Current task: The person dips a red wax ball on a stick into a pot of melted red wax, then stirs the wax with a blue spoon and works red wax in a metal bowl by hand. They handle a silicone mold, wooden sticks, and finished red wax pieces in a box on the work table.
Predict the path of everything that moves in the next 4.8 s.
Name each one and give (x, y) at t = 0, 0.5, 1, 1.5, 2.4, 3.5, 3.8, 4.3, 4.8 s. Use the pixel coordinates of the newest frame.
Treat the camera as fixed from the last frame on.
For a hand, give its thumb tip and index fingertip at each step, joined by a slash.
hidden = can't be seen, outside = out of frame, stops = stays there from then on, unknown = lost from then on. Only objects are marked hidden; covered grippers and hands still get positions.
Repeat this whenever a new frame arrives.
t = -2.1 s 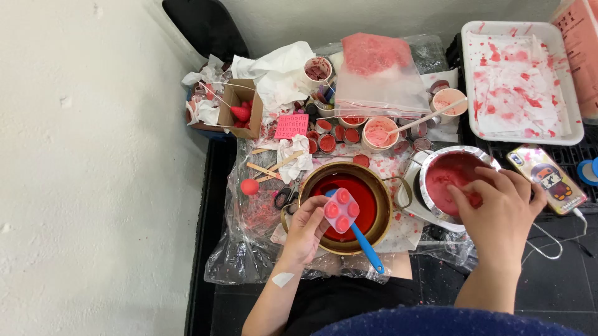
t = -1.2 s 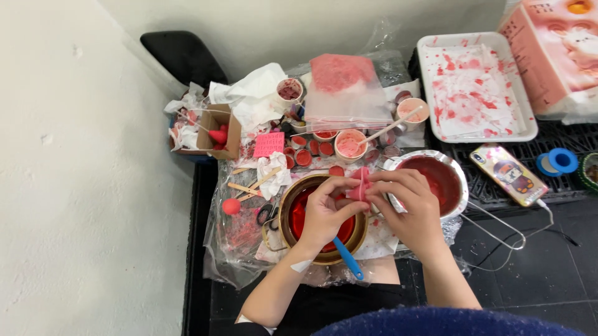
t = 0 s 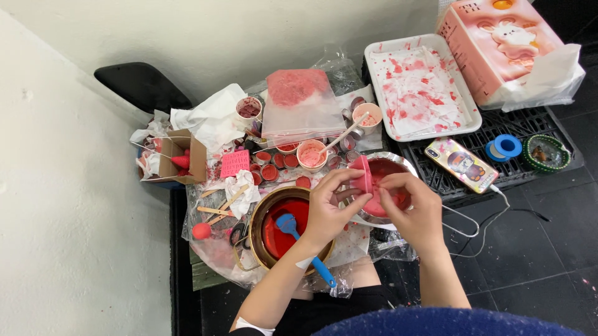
four-cavity silicone mold with red wax: (363, 176) (368, 185) (360, 185) (292, 196) (183, 273) (143, 282) stops
round red wax ball in a clear mold: (201, 231) (201, 231) (201, 231) (201, 231) (201, 231) (191, 228) (190, 230) (196, 237) (225, 233)
left hand: (368, 197)/(362, 173) (360, 195)/(362, 173) (358, 195)/(358, 172) (298, 189)/(300, 171) (215, 258)/(215, 244) (202, 232)/(184, 222) (204, 234)/(179, 225) (210, 237)/(184, 228) (239, 233)/(213, 226)
right hand: (381, 189)/(386, 185) (386, 193)/(380, 182) (392, 191)/(392, 185) (394, 190)/(381, 178) (388, 183)/(387, 181) (384, 184)/(387, 185) (381, 184)/(384, 185) (385, 184)/(376, 174) (250, 245)/(248, 233)

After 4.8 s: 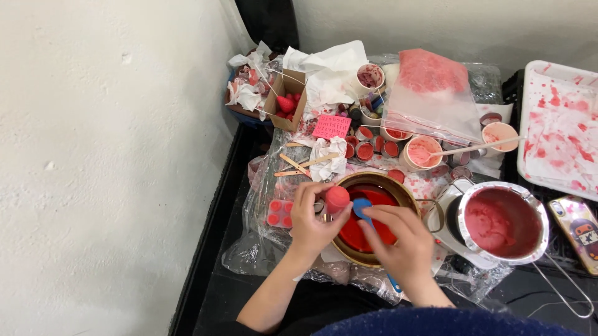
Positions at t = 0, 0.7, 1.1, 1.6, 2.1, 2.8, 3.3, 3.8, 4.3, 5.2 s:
round red wax ball in a clear mold: (336, 198) (341, 202) (342, 203) (339, 201) (342, 201) (339, 195) (344, 195) (352, 199) (350, 197) (359, 203)
left hand: (349, 204)/(330, 186) (347, 211)/(331, 191) (352, 212)/(334, 191) (349, 209)/(332, 188) (348, 212)/(335, 189) (344, 207)/(339, 181) (342, 209)/(340, 179) (353, 213)/(350, 185) (346, 206)/(348, 187) (360, 215)/(350, 198)
right hand: (363, 222)/(370, 210) (351, 215)/(356, 207) (358, 213)/(361, 206) (361, 217)/(364, 210) (356, 214)/(361, 201) (539, 222)/(544, 216) (522, 229)/(516, 217) (524, 227)/(520, 220) (505, 229)/(517, 236) (372, 222)/(376, 214)

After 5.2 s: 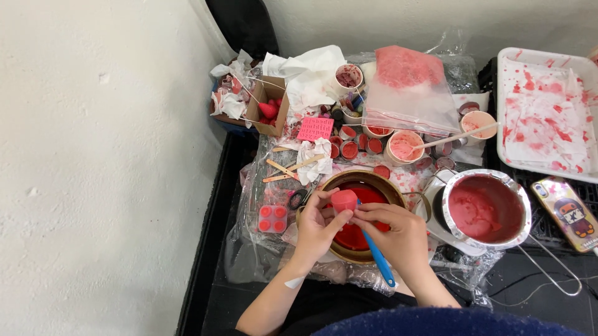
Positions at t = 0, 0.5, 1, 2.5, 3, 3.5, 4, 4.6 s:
round red wax ball in a clear mold: (344, 201) (342, 201) (343, 202) (344, 206) (343, 204) (347, 207) (352, 209) (352, 211)
left hand: (346, 213)/(336, 196) (347, 212)/(336, 195) (346, 213)/(337, 195) (348, 219)/(340, 199) (347, 220)/(339, 192) (352, 223)/(346, 193) (353, 224)/(351, 197) (356, 227)/(350, 196)
right hand: (357, 219)/(360, 210) (355, 217)/(360, 211) (356, 221)/(359, 208) (362, 213)/(368, 204) (461, 194)/(462, 187) (491, 205)/(489, 199) (366, 224)/(368, 211) (365, 219)/(369, 210)

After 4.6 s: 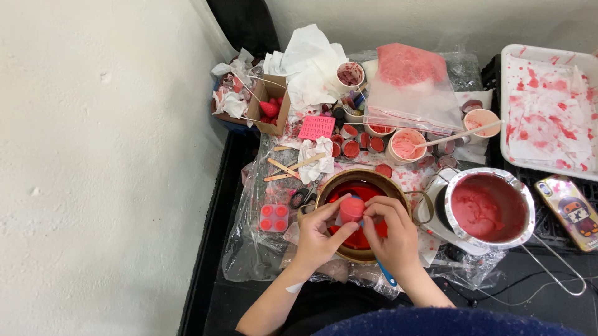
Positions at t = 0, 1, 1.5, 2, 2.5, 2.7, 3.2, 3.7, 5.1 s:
round red wax ball in a clear mold: (351, 210) (352, 211) (353, 211) (348, 209) (350, 214) (347, 214) (345, 224) (351, 225) (344, 206)
left hand: (356, 226)/(350, 195) (355, 228)/(349, 196) (351, 225)/(351, 195) (345, 221)/(348, 192) (351, 229)/(345, 203) (354, 232)/(342, 202) (362, 242)/(356, 213) (364, 242)/(362, 205) (350, 223)/(338, 182)
right hand: (365, 218)/(369, 209) (369, 217)/(374, 211) (384, 214)/(386, 206) (523, 212)/(528, 209) (520, 213)/(514, 203) (517, 214)/(520, 204) (509, 208)/(507, 203) (368, 232)/(369, 218) (504, 214)/(518, 200)

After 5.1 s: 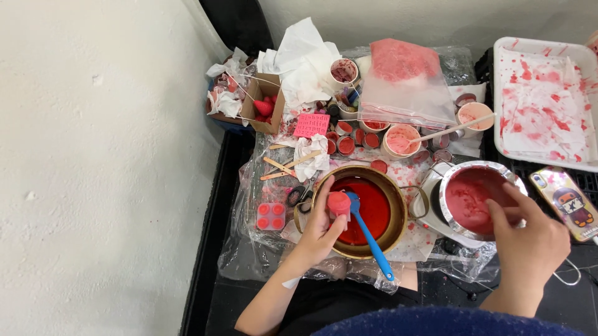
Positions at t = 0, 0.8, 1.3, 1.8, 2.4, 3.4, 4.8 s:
round red wax ball in a clear mold: (338, 203) (355, 212) (355, 213) (351, 215) (356, 218) stops
left hand: (344, 220)/(332, 179) (363, 227)/(353, 196) (361, 229)/(352, 199) (354, 229)/(348, 191) (354, 224)/(352, 197) (350, 237)/(356, 209) (356, 235)/(354, 205)
right hand: (496, 206)/(510, 191) (367, 225)/(370, 214) (367, 224)/(373, 217) (366, 225)/(366, 199) (374, 220)/(372, 213) (364, 229)/(366, 212) (373, 222)/(373, 214)

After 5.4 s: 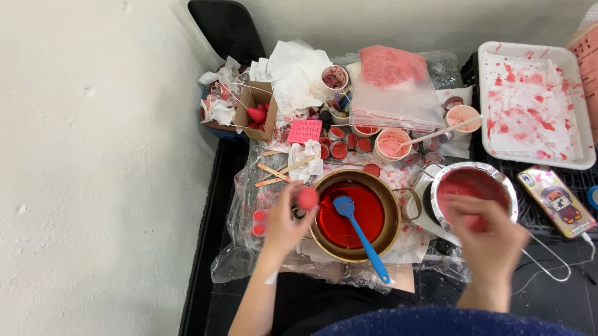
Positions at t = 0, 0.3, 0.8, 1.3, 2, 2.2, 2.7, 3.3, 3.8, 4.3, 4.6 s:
round red wax ball in a clear mold: (307, 198) (279, 190) (262, 188) (261, 185) stops
blue silicone spoon: (362, 237) (362, 237) (362, 237) (362, 237) (362, 237) (362, 237) (370, 224) (391, 239) (383, 232) (394, 239) (391, 238)
left hand: (317, 207)/(302, 182) (289, 200)/(279, 178) (269, 196)/(258, 178) (259, 199)/(253, 175) (268, 229)/(256, 201) (273, 232)/(261, 190) (303, 211)/(301, 192) (308, 212)/(303, 197) stops
right hand: (451, 205)/(454, 204) (487, 202)/(493, 202) (492, 214)/(485, 205) (470, 214)/(472, 216) (403, 254)/(389, 242) (395, 261)/(372, 238) (380, 243)/(385, 234) (409, 241)/(402, 255) (400, 237)/(391, 242) (415, 243)/(406, 254) (405, 240)/(401, 254)

